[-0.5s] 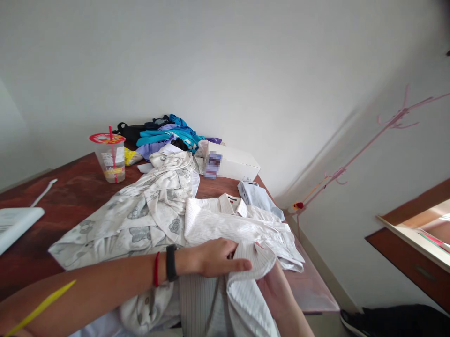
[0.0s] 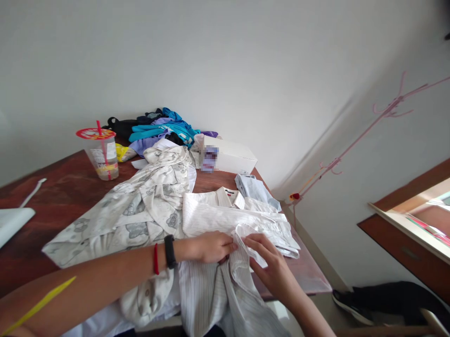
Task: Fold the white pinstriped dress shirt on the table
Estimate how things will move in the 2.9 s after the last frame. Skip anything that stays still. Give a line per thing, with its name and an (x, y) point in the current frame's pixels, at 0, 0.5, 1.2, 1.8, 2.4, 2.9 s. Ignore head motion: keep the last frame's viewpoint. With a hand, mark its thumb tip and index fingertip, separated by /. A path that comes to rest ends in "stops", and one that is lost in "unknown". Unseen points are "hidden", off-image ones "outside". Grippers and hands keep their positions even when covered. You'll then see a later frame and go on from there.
white pinstriped dress shirt: (231, 251) (226, 258) (226, 260) (227, 254) (239, 254) (242, 253)
left hand: (237, 247)/(225, 260) (237, 250)/(222, 264) (250, 245)/(243, 252) (248, 257)/(254, 263) (262, 318)/(275, 305) (237, 227)/(232, 232)
right hand: (251, 257)/(240, 243) (254, 244)/(232, 225) (254, 232)/(259, 234) (246, 247)/(256, 250) (296, 234)/(298, 236) (306, 223)/(306, 226)

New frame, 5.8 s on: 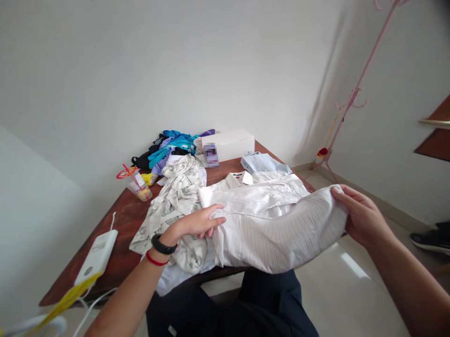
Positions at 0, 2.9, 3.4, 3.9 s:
white pinstriped dress shirt: (264, 223) (261, 252) stops
right hand: (329, 190)/(329, 194) (434, 315)/(426, 321) (417, 314)/(402, 317) (413, 286)/(400, 292)

